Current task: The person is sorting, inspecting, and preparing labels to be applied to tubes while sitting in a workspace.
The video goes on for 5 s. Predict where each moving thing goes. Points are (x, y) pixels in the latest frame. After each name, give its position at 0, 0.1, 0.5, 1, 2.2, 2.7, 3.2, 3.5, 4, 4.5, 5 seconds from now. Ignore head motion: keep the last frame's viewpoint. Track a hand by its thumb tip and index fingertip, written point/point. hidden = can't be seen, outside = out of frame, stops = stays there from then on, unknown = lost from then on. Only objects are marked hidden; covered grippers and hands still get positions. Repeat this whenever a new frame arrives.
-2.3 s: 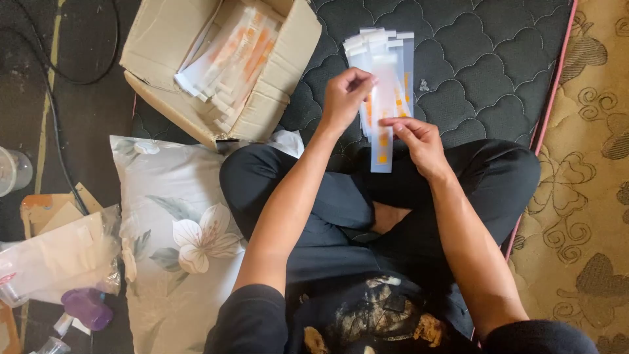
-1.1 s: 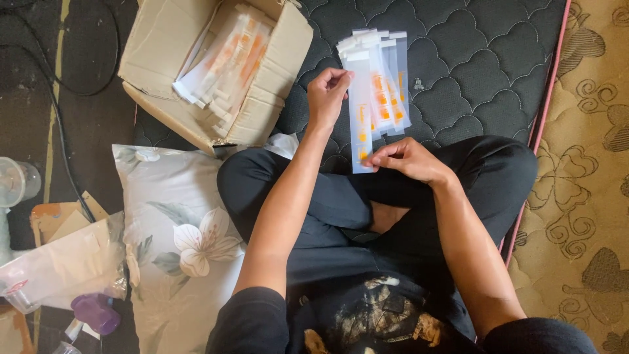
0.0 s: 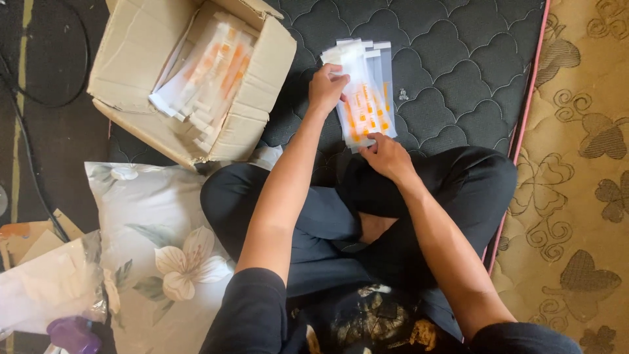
translucent label strip with orange print: (354, 98) (355, 98) (422, 67) (422, 67) (422, 67) (422, 67) (422, 67) (420, 69) (389, 143) (368, 138) (378, 136)
translucent label strip with orange print: hidden hidden hidden hidden (187, 29) (364, 73) (380, 80) (364, 77) (358, 73) (356, 71) (356, 64)
left hand: (347, 76)/(343, 73) (346, 75)/(337, 65) (313, 11)/(320, 17) (203, 79)/(195, 73) (163, 20)/(163, 31) (307, 55)/(308, 59) (321, 77)/(323, 69) (313, 75)/(315, 67) (309, 72)/(310, 66) (308, 72)/(307, 64) (304, 67)/(304, 59)
right hand: (361, 149)/(369, 137) (361, 149)/(371, 137) (344, 134)/(341, 120) (198, 84)/(191, 79) unknown

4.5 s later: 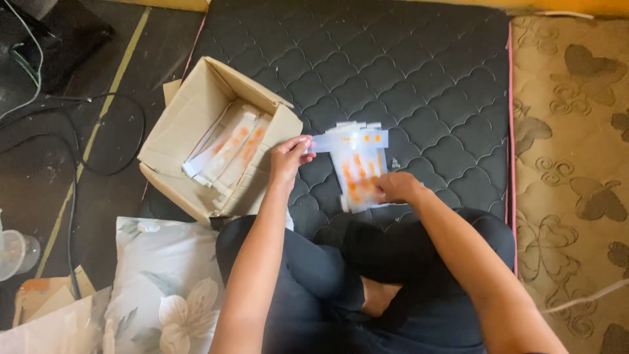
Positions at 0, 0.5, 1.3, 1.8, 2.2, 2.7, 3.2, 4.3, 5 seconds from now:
translucent label strip with orange print: (366, 200) (373, 196) (349, 181) (349, 181) (349, 181) (349, 181) (349, 181) hidden hidden
translucent label strip with orange print: (347, 141) (346, 135) (362, 149) (360, 142) (356, 142) (357, 142) (357, 144) (334, 175) (333, 179)
left hand: (308, 141)/(307, 136) (305, 137)/(306, 133) (321, 147)/(321, 141) (312, 144)/(313, 137) (312, 145)/(311, 139) (309, 142)/(308, 140) (313, 154)/(314, 149) (317, 135)/(318, 133) (321, 135)/(320, 132)
right hand: (377, 204)/(381, 192) (368, 189)/(368, 189) (341, 155)/(339, 154) (394, 134)/(397, 135) (398, 136)/(399, 137) (396, 136)/(396, 136) (394, 134)/(394, 135) (342, 204)/(341, 197) (333, 214)/(334, 209)

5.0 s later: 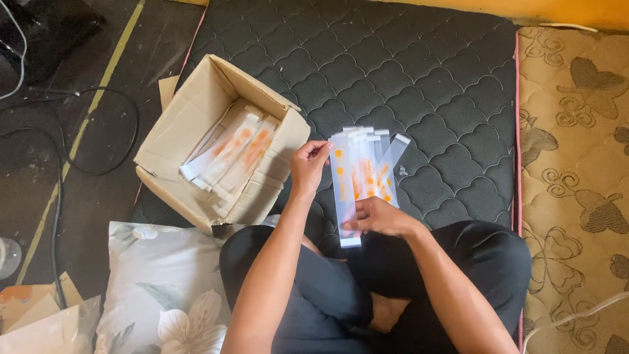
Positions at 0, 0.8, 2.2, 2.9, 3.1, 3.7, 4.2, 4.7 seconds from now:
translucent label strip with orange print: (344, 192) (345, 191) (376, 156) (373, 156) (373, 157) (371, 154) (374, 182) (360, 188)
left hand: (332, 146)/(330, 142) (331, 146)/(329, 142) (329, 159)/(328, 162) (324, 159)/(324, 163) (324, 159)/(324, 163) (322, 158)/(323, 160) (347, 196)/(347, 191) (348, 165)/(349, 166)
right hand: (344, 229)/(343, 224) (345, 230)/(342, 223) (401, 159)/(402, 158) (406, 155)/(406, 157) (406, 156)/(405, 157) (400, 157)/(403, 156) (390, 162)/(390, 160) (361, 185)/(362, 178)

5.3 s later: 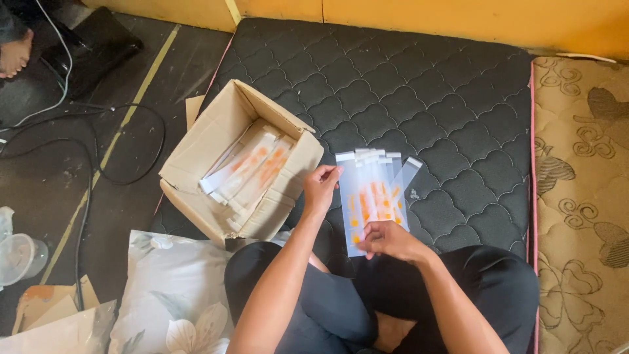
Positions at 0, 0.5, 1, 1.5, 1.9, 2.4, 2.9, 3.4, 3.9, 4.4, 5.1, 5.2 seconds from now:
translucent label strip with orange print: (351, 205) (352, 202) (348, 202) (383, 207) (370, 220) (356, 214) (353, 218) (353, 218) (359, 200) (420, 204) (409, 196) (410, 197)
left hand: (340, 170)/(340, 168) (341, 168)/(341, 166) (337, 170)/(336, 169) (370, 214)/(367, 208) (368, 194)/(366, 193) (351, 173)/(349, 174) (347, 173)/(347, 174) (346, 174)/(347, 174) (335, 172)/(337, 170) (378, 209)/(374, 205) (364, 193)/(362, 195) (365, 194)/(362, 196)
right hand: (361, 248)/(363, 242) (358, 250)/(364, 246) (360, 247)/(364, 244) (391, 205)/(389, 202) (378, 204)/(369, 201) (365, 240)/(362, 250) (360, 249)/(356, 259) (361, 253)/(356, 261) (375, 231)/(384, 230) (403, 207)/(399, 213) (420, 197)/(420, 195) (421, 198)/(421, 197)

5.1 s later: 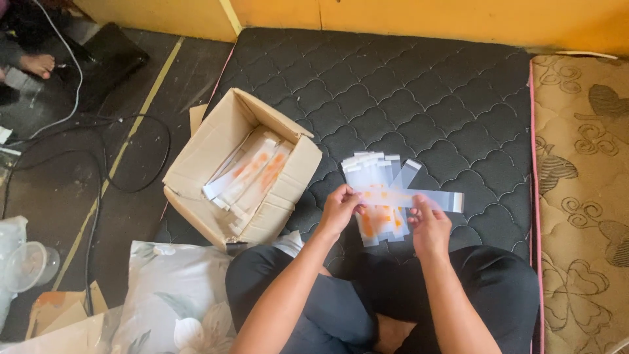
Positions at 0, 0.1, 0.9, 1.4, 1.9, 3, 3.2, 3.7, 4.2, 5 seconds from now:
translucent label strip with orange print: (407, 199) (407, 199) (408, 199) (402, 196) (401, 212) (355, 214) (355, 214) (356, 212) (415, 207) (376, 192)
left hand: (362, 196)/(360, 198) (363, 197)/(360, 199) (362, 197)/(360, 201) (356, 195)/(354, 197) (366, 229)/(370, 215) (344, 180)/(343, 177) (345, 180)/(343, 177) (342, 178)/(341, 176) (374, 205)/(373, 204) (344, 194)/(342, 190)
right hand: (419, 199)/(418, 197) (419, 200)/(419, 199) (421, 199)/(421, 200) (427, 199)/(427, 198) (412, 201)/(411, 199) (352, 254)/(349, 255) (353, 256)/(349, 256) (356, 252)/(353, 255) (401, 213)/(402, 211) (419, 198)/(420, 195)

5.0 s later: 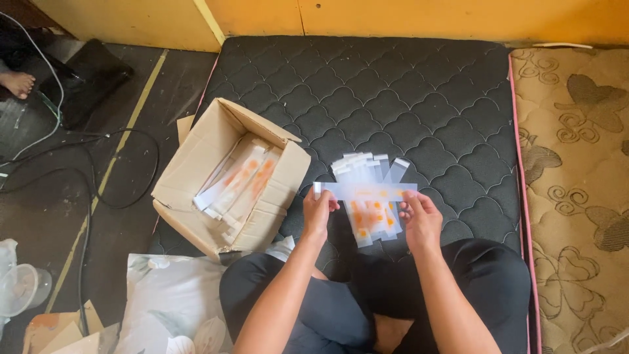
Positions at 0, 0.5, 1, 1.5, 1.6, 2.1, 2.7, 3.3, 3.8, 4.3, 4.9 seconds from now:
translucent label strip with orange print: (366, 192) (365, 191) (380, 194) (366, 228) (366, 227) (349, 217) (351, 215) (370, 227) (348, 198) (333, 207) (333, 208)
left hand: (334, 195)/(331, 192) (332, 195)/(330, 191) (342, 210)/(342, 206) (369, 210)/(369, 205) (359, 202)/(361, 200) (332, 173)/(332, 172) (332, 168)/(332, 165) (355, 171)/(356, 170) (331, 188)/(339, 178) (322, 171)/(323, 170) (321, 171)/(321, 171)
right hand: (407, 195)/(408, 192) (408, 195)/(409, 192) (413, 191)/(413, 191) (378, 210)/(380, 200) (371, 214)/(375, 202) (356, 239)/(356, 232) (360, 244)/(358, 239) (378, 274)/(381, 270) (360, 184)/(341, 184) (339, 211)/(331, 213) (347, 244)/(343, 251)

